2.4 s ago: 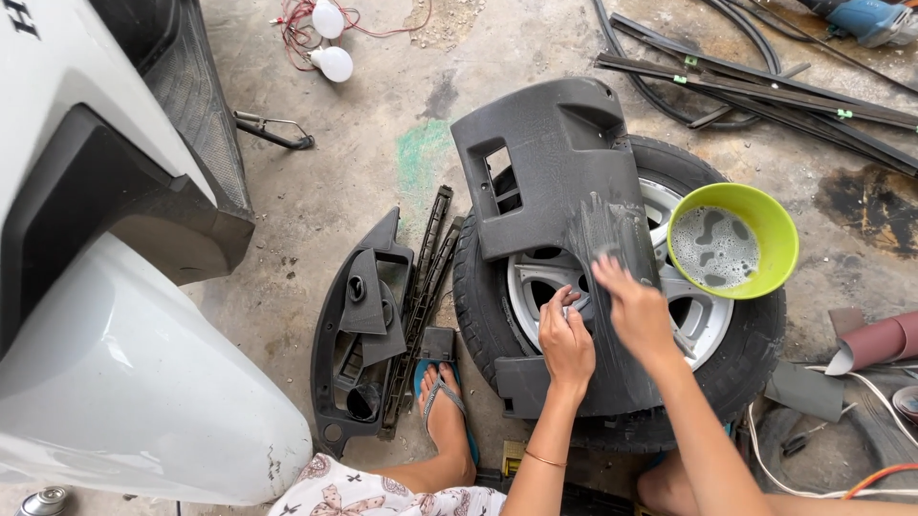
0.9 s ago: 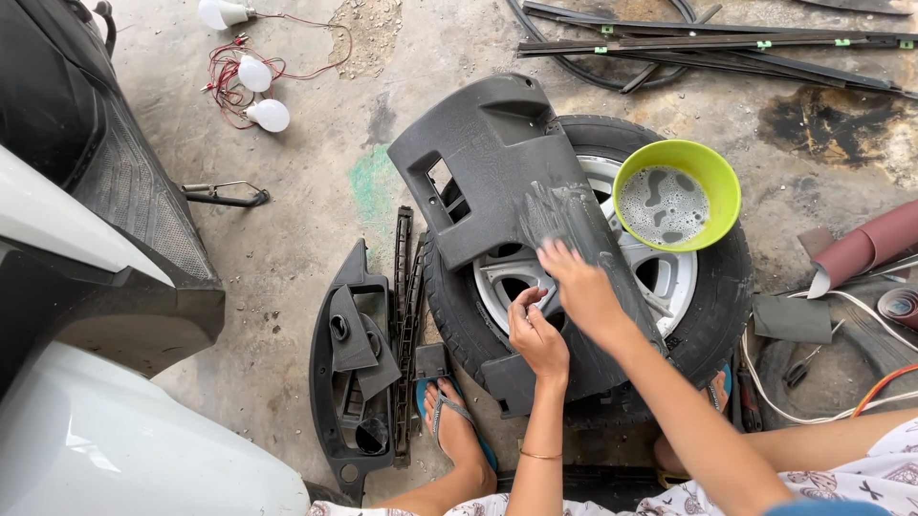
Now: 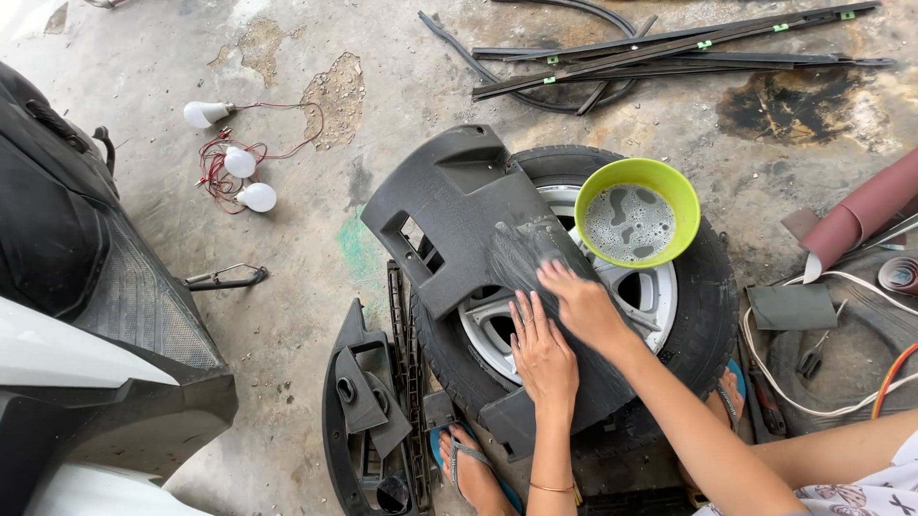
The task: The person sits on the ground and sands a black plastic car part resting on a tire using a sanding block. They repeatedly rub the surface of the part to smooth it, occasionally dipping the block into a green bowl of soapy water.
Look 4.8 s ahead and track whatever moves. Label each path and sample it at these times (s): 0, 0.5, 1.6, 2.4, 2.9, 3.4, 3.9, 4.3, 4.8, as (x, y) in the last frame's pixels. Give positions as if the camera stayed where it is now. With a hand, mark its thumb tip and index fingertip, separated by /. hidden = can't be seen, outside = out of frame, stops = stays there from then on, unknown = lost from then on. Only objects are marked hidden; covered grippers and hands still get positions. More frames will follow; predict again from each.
small grey sandpaper piece: (549, 267) (610, 337) (577, 307) (597, 346) (525, 267) (544, 302) (571, 342) (528, 281) (578, 338)
left hand: (550, 323)/(531, 294) (547, 319)/(525, 292) (547, 322)/(508, 304) (542, 327)/(524, 309) (505, 343)/(489, 322) (504, 344)/(490, 321) (498, 347)/(486, 325) (504, 341)/(493, 321) (512, 321)/(501, 310)
right hand: (566, 294)/(539, 272) (634, 371)/(601, 341) (596, 335)/(569, 314) (623, 380)/(588, 360) (546, 285)/(517, 289) (568, 336)/(536, 320) (599, 381)/(557, 360) (550, 304)/(516, 292) (602, 372)/(566, 357)

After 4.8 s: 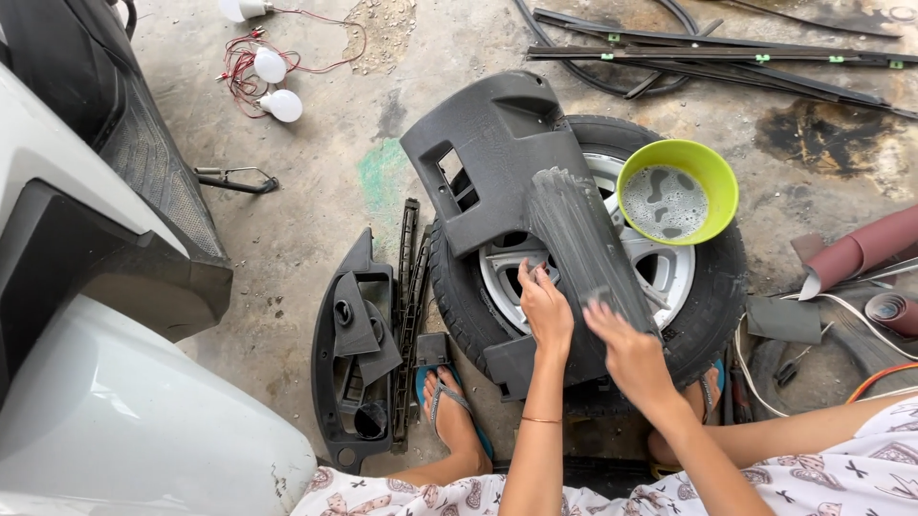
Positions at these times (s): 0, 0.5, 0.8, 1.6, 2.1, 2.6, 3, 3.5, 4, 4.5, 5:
small grey sandpaper piece: (597, 301) (609, 342) (600, 333) (592, 276) (613, 318) (607, 286) (594, 210) (597, 213) (603, 259) (628, 343) (602, 251)
left hand: (538, 271)/(526, 261) (563, 271)/(537, 262) (557, 290)/(532, 275) (573, 286)/(556, 252) (577, 283)/(559, 249) (575, 285)/(557, 251) (577, 284)/(559, 251) (575, 282)/(557, 250) (573, 284)/(559, 251) (576, 285)/(561, 252) (578, 285)/(544, 255)
right hand: (612, 337)/(582, 316) (624, 376)/(613, 342) (605, 370)/(593, 336) (599, 311)/(581, 281) (619, 360)/(606, 317) (617, 325)/(598, 287) (601, 240)/(587, 207) (603, 242)/(590, 210) (611, 292)/(593, 258) (640, 377)/(614, 346) (614, 280)/(591, 248)

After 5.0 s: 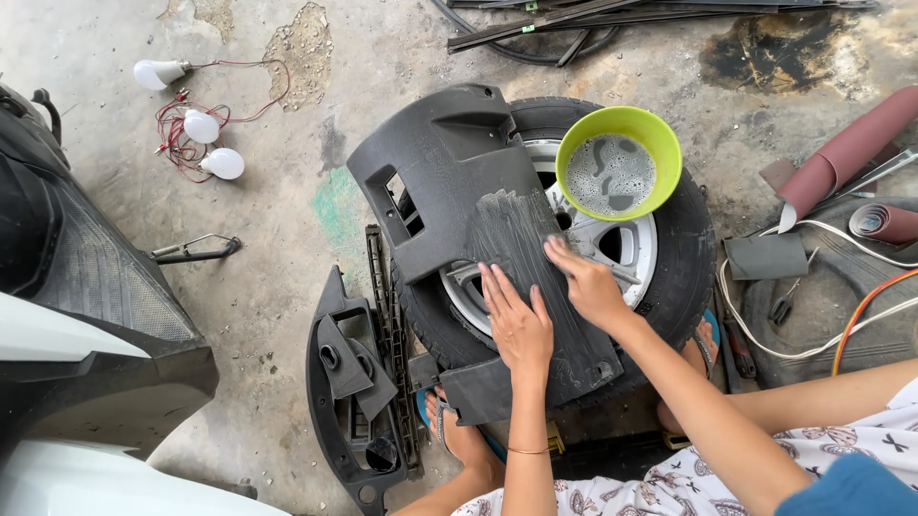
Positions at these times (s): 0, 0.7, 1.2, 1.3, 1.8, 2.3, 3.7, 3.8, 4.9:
small grey sandpaper piece: (555, 244) (590, 309) (526, 224) (525, 224) (553, 294) (585, 308) (579, 374) (579, 364) (601, 345)
black plastic car trim panel: (478, 224) (475, 225) (476, 227) (475, 227) (484, 230) (492, 228) (501, 231) (492, 225) (493, 225)
left hand: (536, 286)/(494, 265) (522, 286)/(486, 274) (509, 287)/(513, 297) (502, 285)/(511, 297) (499, 282)/(516, 291) (517, 275)/(531, 283) (521, 316)/(525, 291) (527, 306)/(533, 293) (541, 299)/(531, 299)
right hand: (574, 270)/(542, 244) (603, 336)/(575, 316) (538, 248)/(511, 230) (540, 251)/(510, 232) (567, 323)/(536, 303) (603, 337)/(570, 316) (626, 414)/(567, 388) (610, 395)/(565, 373) (615, 381)/(580, 359)

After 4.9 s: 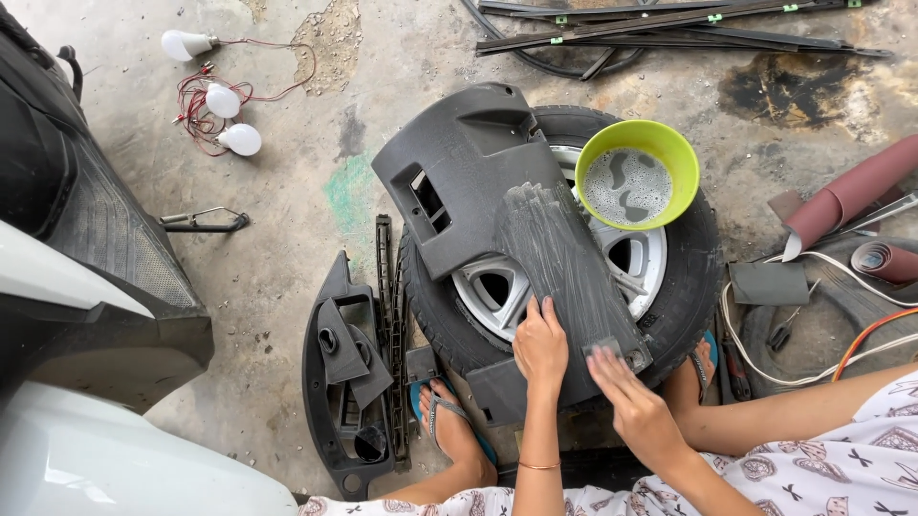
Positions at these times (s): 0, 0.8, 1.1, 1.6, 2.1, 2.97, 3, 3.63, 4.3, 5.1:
small grey sandpaper piece: (602, 350) (609, 353) (598, 251) (612, 281) (609, 293) (540, 221) (539, 219) (522, 222) (577, 349) (573, 323)
left hand: (547, 300)/(535, 300) (541, 301)/(530, 297) (539, 299)/(535, 301) (539, 298)/(534, 302) (539, 299)/(535, 301) (538, 298)/(535, 294) (538, 298)/(535, 293) (502, 311)/(499, 290) (529, 305)/(533, 293) (534, 310)/(536, 296)
right hand: (613, 386)/(581, 361) (624, 386)/(596, 359) (610, 276)/(590, 248) (622, 310)/(599, 280) (620, 323)/(596, 295) (550, 253)/(526, 234) (547, 245)/(523, 226) (533, 254)/(507, 234) (603, 390)/(562, 362) (581, 356)/(557, 332)

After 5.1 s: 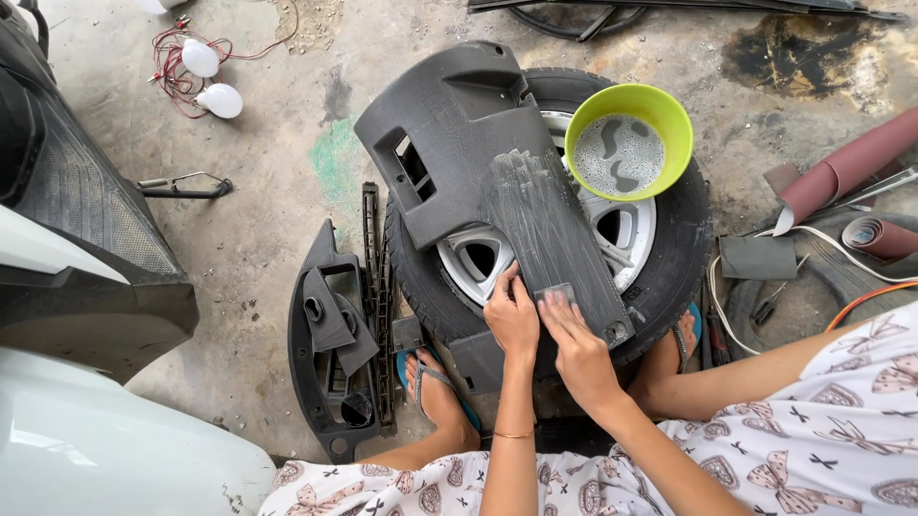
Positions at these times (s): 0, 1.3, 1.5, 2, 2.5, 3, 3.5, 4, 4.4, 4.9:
small grey sandpaper piece: (555, 295) (578, 325) (581, 328) (584, 329) (581, 331) (581, 332) (579, 331) (593, 340) (558, 252) (555, 240)
black plastic car trim panel: (488, 189) (504, 193) (505, 197) (505, 200) (500, 201) (495, 198) (489, 198) (489, 201) (489, 196) (487, 182)
left hand: (517, 282)/(520, 268) (541, 284)/(518, 263) (539, 287)/(518, 265) (539, 287)/(518, 265) (537, 291)/(517, 268) (538, 290)/(519, 269) (539, 292)/(519, 270) (538, 301)/(519, 279) (529, 302)/(521, 287) (526, 297)/(521, 278)
right hand: (562, 329)/(538, 304) (582, 358)/(563, 326) (585, 364)/(566, 330) (585, 364)/(567, 332) (583, 367)/(568, 333) (583, 371)/(568, 336) (578, 372)/(566, 336) (593, 381)/(578, 347) (563, 283)/(540, 256) (562, 270)/(542, 252)

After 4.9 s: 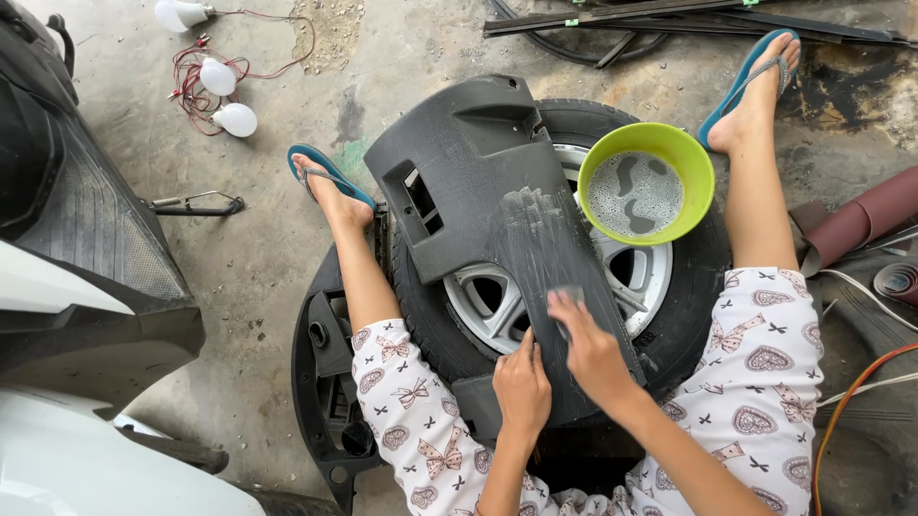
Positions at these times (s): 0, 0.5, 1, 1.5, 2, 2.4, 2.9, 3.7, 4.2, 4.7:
small grey sandpaper piece: (567, 297) (560, 333) (557, 357) (565, 391) (560, 370) (565, 384) (574, 379) (572, 304) (577, 346) (573, 387)
left hand: (535, 350)/(530, 329) (524, 352)/(526, 352) (518, 358)/(520, 338) (516, 356)/(511, 330) stops
right hand: (574, 327)/(552, 309) (577, 364)/(549, 352) (576, 387)/(546, 375) (580, 423)/(556, 414) (573, 402)/(551, 388) (581, 415)/(549, 402) (586, 411)/(560, 405) (585, 332)/(565, 323) (600, 379)/(576, 351) (592, 418)/(566, 409)

